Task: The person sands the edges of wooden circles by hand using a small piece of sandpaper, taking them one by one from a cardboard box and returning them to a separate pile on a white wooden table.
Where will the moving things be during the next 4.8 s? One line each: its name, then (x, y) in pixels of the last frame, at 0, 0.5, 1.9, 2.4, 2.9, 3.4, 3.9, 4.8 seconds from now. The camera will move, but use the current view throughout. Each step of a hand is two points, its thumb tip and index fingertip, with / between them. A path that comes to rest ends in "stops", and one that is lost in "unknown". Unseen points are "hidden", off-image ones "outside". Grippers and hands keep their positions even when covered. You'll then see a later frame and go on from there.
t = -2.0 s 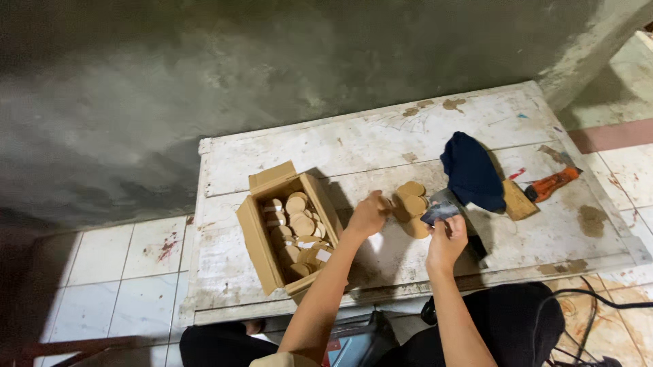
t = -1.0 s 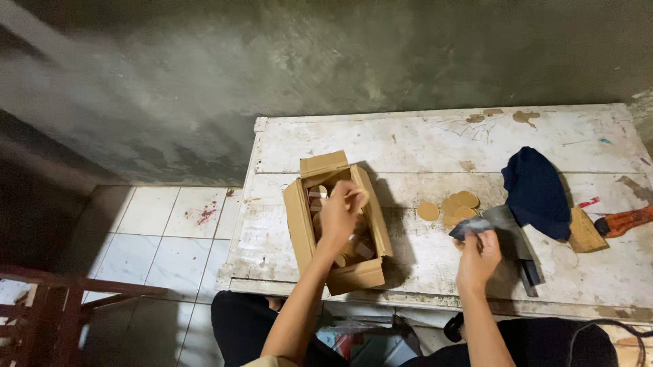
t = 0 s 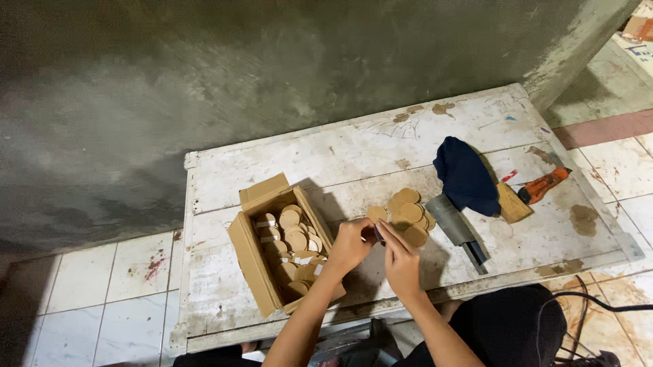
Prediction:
right hand: (388, 237)/(375, 221) (394, 238)/(383, 217) (379, 239)/(379, 229) (375, 243)/(371, 235) (373, 243)/(368, 236) (381, 235)/(378, 225) (392, 236)/(380, 218) (389, 236)/(375, 216)

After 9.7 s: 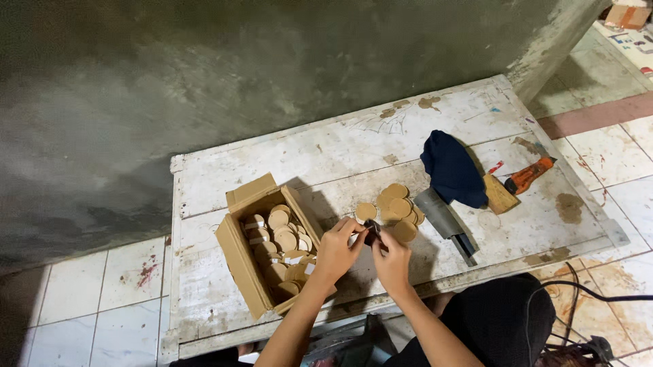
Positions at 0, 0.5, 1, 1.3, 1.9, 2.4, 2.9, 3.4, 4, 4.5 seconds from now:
small dark sandpaper piece: (371, 231) (371, 231) (371, 229) (369, 229) (368, 227) (412, 213) (412, 219) (405, 220) (394, 223) (393, 224)
wooden circle: (359, 230) (361, 235) (360, 234) (363, 233) (361, 236) (363, 208) (367, 212) stops
left hand: (364, 232)/(361, 234) (364, 234)/(360, 237) (362, 233)/(359, 234) (363, 231)/(358, 235) (368, 233)/(361, 236) (368, 221)/(364, 210) (320, 221)/(326, 185) (285, 244)/(279, 237) (295, 248)/(284, 231) (293, 244)/(286, 233)
right hand: (378, 237)/(373, 222) (380, 234)/(371, 220) (381, 235)/(371, 219) (374, 240)/(371, 230) (371, 240)/(368, 230) (418, 221)/(415, 216) (419, 222)/(416, 232) (414, 226)/(411, 224) (403, 230)/(399, 229) (400, 230)/(398, 232)

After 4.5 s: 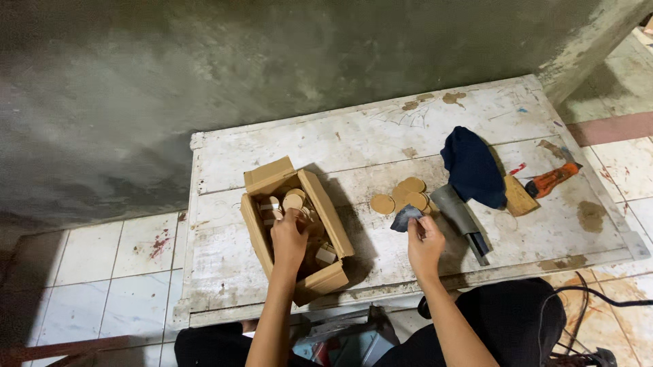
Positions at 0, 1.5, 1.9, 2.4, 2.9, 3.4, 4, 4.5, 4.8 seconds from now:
small dark sandpaper piece: (406, 218) (384, 221) (387, 218) (385, 218) (384, 221) (386, 222) (381, 224) (378, 217) (374, 220)
wooden circle: (300, 219) (371, 219) (374, 219) (373, 220) (373, 220) (373, 222) (373, 225) (368, 219) (363, 218)
left hand: (305, 229)/(300, 218) (375, 219)/(374, 219) (377, 219)/(375, 220) (377, 220)/(374, 221) (380, 219)/(374, 223) (379, 220)/(376, 222) (376, 224)/(375, 220) (376, 220)/(373, 216) (371, 217)/(368, 217)
right hand: (413, 224)/(410, 226) (394, 222)/(383, 204) (396, 220)/(384, 203) (393, 221)/(385, 205) (392, 229)/(389, 214) (391, 228)/(389, 210) (392, 225)/(384, 205) (388, 223)/(379, 206) (379, 225)/(376, 206)

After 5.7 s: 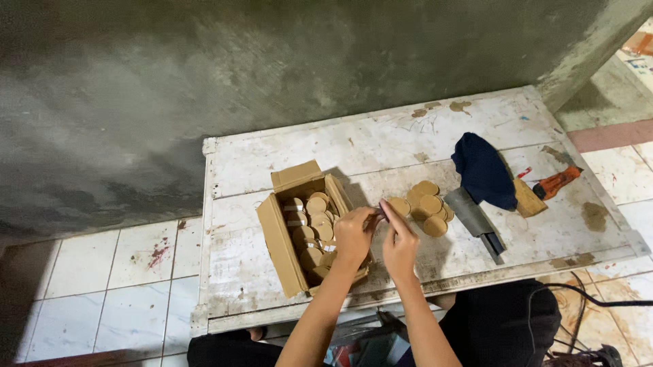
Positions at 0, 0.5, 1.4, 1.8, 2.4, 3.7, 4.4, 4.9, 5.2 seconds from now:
small dark sandpaper piece: (384, 211) (391, 216) (394, 217) (390, 218) (396, 217) stops
wooden circle: (371, 218) (382, 220) stops
left hand: (379, 216)/(376, 213) (387, 218)/(388, 216) (390, 221)/(388, 215) (391, 220)/(387, 217) (394, 221)/(391, 219) (395, 220)/(391, 219) (389, 219)/(385, 218) (390, 219)/(389, 217) (394, 217)/(394, 217)
right hand: (395, 221)/(379, 202) (402, 224)/(390, 204) (402, 227)/(396, 210) (402, 228)/(394, 210) (403, 225)/(395, 207) (403, 230)/(396, 215) (403, 232)/(400, 212) (405, 227)/(398, 206) (401, 233)/(398, 215)

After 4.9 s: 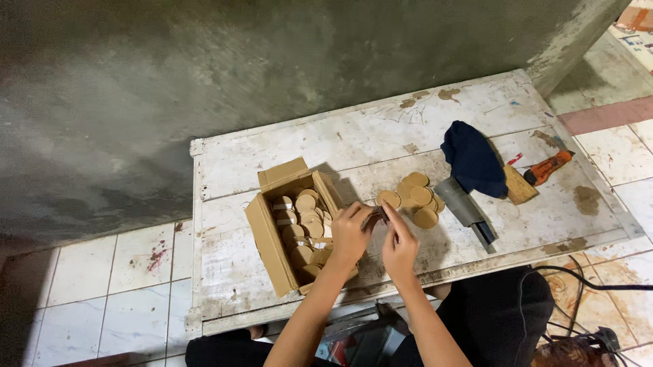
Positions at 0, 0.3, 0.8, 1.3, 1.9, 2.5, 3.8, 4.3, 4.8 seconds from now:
small dark sandpaper piece: (382, 214) (384, 214) (404, 213) (460, 219) (434, 214) (403, 217) (389, 220) (388, 220) (386, 215)
wooden circle: (371, 217) (372, 217) (375, 208) (394, 187) stops
wooden circle: hidden hidden hidden hidden (308, 196) (319, 188) (376, 223) (375, 221) (373, 213)
left hand: (378, 213)/(376, 211) (381, 212)/(380, 212) (379, 210)/(373, 203) (389, 189)/(387, 187) (308, 203)/(304, 196) (318, 195)/(315, 189) (377, 223)/(377, 219) (376, 219)/(375, 216) (378, 218)/(375, 216)
right hand: (392, 221)/(383, 200) (390, 226)/(386, 209) (407, 224)/(410, 211) (458, 227)/(463, 209) (434, 223)/(435, 208) (404, 220)/(400, 210) (399, 221)/(385, 207) (391, 224)/(380, 208) (396, 211)/(384, 203)

